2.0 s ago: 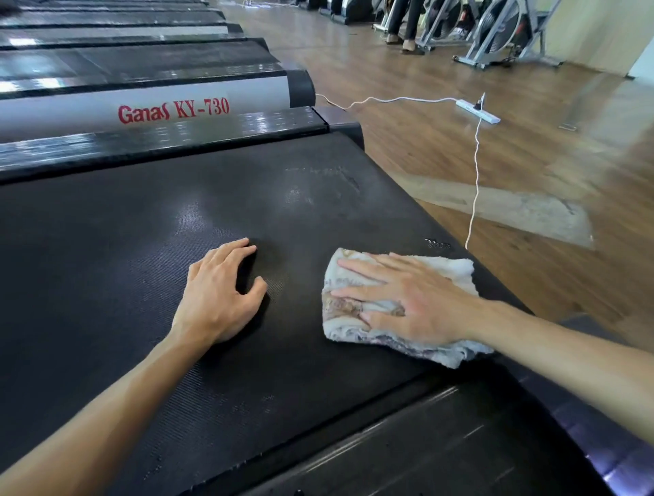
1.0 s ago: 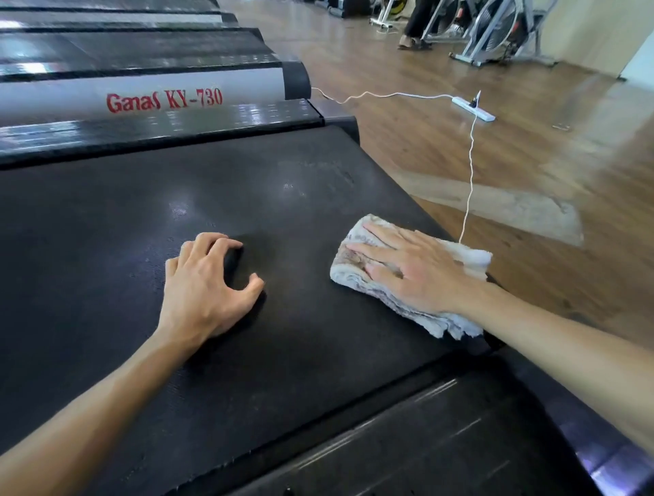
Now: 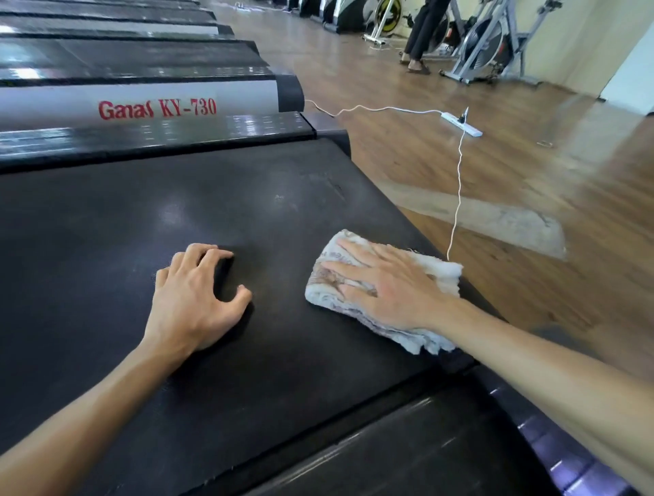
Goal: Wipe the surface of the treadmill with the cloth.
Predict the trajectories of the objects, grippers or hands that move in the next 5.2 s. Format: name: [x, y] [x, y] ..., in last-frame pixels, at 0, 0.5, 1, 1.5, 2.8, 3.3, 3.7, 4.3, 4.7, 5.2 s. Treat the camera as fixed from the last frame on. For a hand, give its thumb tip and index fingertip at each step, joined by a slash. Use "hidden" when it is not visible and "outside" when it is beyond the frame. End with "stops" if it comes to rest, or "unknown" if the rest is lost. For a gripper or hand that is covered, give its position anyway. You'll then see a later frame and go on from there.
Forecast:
stained white cloth: [382, 291] [343, 326] [332, 342] [354, 333] [300, 240] [299, 218] [294, 216] [309, 198] [291, 195] [263, 184]
left hand: [244, 287]/[232, 260] [227, 282]/[229, 259] [218, 281]/[226, 260] [217, 282]/[226, 258] [201, 214]/[184, 191] [201, 215]/[186, 191] [199, 215]/[185, 191] [198, 217]/[186, 193] [203, 215]/[190, 191] [206, 199]/[193, 175]
right hand: [341, 284]/[321, 262] [305, 332]/[279, 305] [297, 357]/[266, 334] [317, 341]/[287, 318] [267, 236]/[252, 224] [267, 210]/[256, 202] [262, 215]/[251, 203] [273, 183]/[272, 181] [254, 184]/[247, 175] [231, 175]/[225, 165]

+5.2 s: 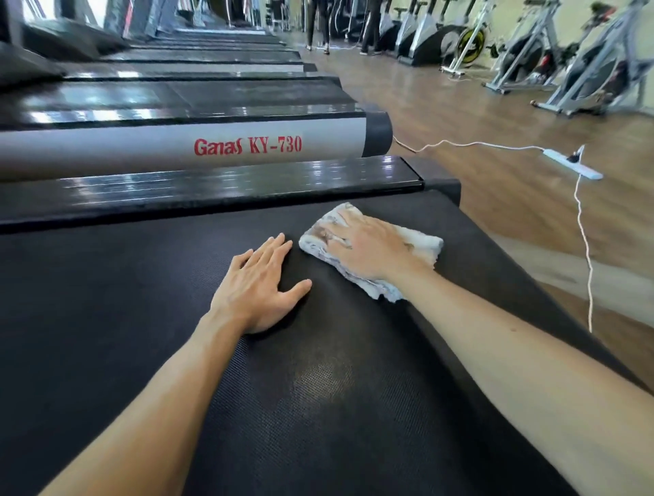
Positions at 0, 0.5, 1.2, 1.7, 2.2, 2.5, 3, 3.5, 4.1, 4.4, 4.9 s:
stained white cloth: [370, 251] [369, 233] [394, 248] [403, 254] [414, 251] [373, 246] [389, 244] [424, 246] [445, 252] [419, 225] [441, 218]
left hand: [310, 277]/[292, 237] [308, 269]/[286, 232] [312, 272]/[272, 230] [312, 274]/[273, 231] [311, 275]/[273, 230] [310, 273]/[274, 230] [311, 272]/[276, 230] [375, 268]/[340, 226] stops
right hand: [334, 238]/[325, 223] [332, 216]/[336, 205] [360, 233]/[350, 218] [370, 239]/[354, 225] [382, 231]/[369, 218] [341, 236]/[336, 220] [359, 235]/[354, 233] [398, 234]/[382, 220] [412, 237]/[395, 223] [392, 215]/[388, 207] [408, 203]/[416, 191]

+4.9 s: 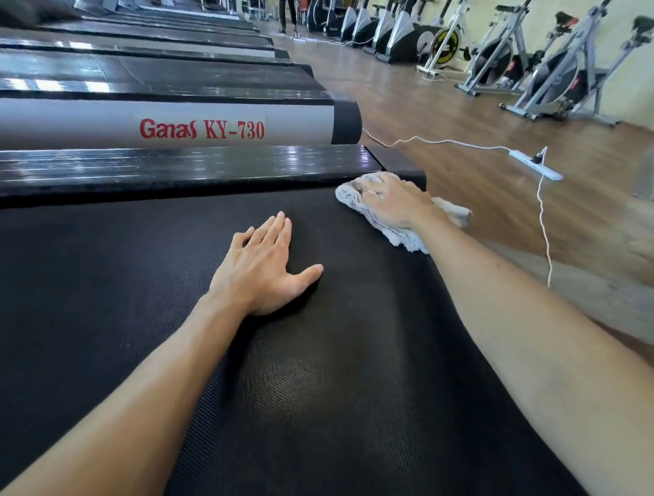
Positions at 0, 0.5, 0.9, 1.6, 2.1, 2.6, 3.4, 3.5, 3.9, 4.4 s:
stained white cloth: [401, 211] [440, 260] [497, 329] [634, 485] outside [504, 322] [428, 226] [451, 245] [542, 352] outside
left hand: [321, 264]/[286, 215] [321, 263]/[290, 216] [342, 308]/[305, 250] [411, 429]/[359, 310] [411, 402]/[358, 293] [400, 330]/[351, 255] [410, 306]/[362, 241] [417, 308]/[366, 242] [403, 300]/[358, 241] [385, 443]/[340, 322]
right hand: [365, 193]/[376, 181] [406, 238]/[405, 219] [452, 304]/[433, 275] [564, 437]/[530, 374] [614, 490]/[580, 408] [468, 277]/[459, 251] [418, 206]/[420, 197] [433, 226]/[441, 223] [517, 309]/[495, 280] [550, 466]/[518, 386]

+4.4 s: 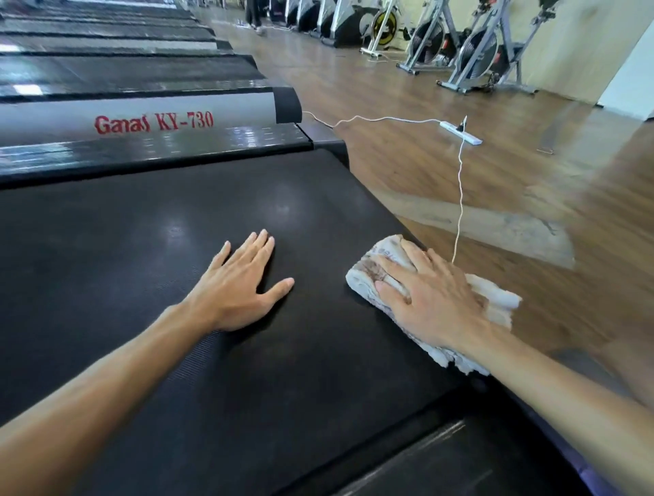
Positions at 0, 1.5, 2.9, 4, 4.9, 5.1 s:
stained white cloth: [429, 304] [270, 282] hidden hidden hidden hidden
left hand: [292, 279]/[270, 232] [149, 282]/[118, 236] unknown
right hand: [383, 281]/[378, 253] [214, 270]/[216, 256] unknown

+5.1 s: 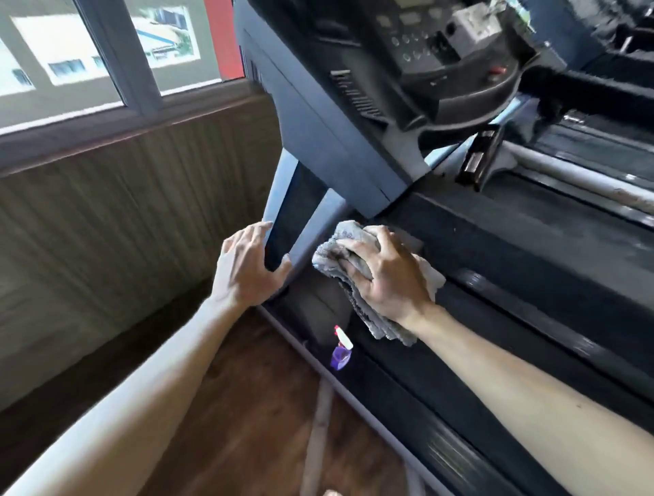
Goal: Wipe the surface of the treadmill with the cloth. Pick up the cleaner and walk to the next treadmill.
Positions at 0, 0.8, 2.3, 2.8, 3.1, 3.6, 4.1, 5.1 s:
stained white cloth: [376, 281] [369, 331] [396, 349] outside outside hidden hidden hidden
purple cleaner spray bottle: [341, 352] [341, 352] [338, 341] [424, 416] outside hidden hidden hidden
left hand: [288, 255]/[270, 225] [328, 333]/[320, 316] [356, 323]/[351, 321] unknown
right hand: [345, 260]/[346, 247] [354, 318]/[357, 308] [385, 329]/[390, 319] [499, 465]/[512, 440] unknown

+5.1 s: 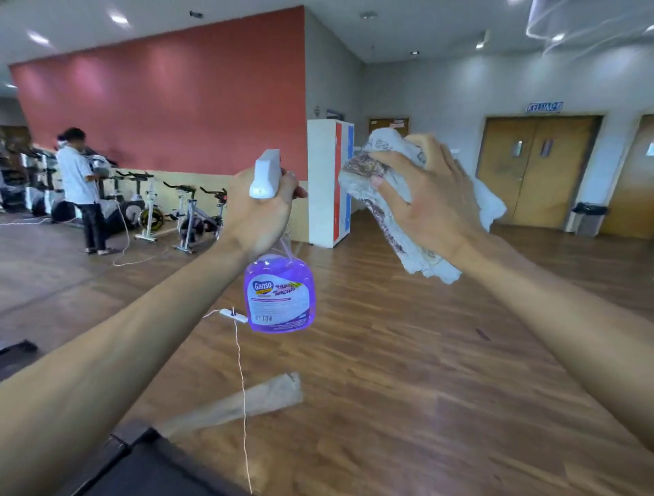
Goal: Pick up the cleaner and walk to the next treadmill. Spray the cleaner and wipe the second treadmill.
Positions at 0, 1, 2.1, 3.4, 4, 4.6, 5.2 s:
stained white cloth: [417, 202] [336, 164] [235, 168] [44, 197] outside outside outside
purple cleaner spray bottle: [277, 264] [285, 187] [212, 182] [45, 218] outside outside outside
left hand: [288, 177]/[299, 196] [286, 153]/[290, 161] [204, 159]/[207, 164] [17, 196]/[19, 203] outside outside outside
right hand: [381, 176]/[380, 152] [323, 153]/[321, 143] [227, 161]/[221, 155] [32, 191]/[22, 185] outside outside outside

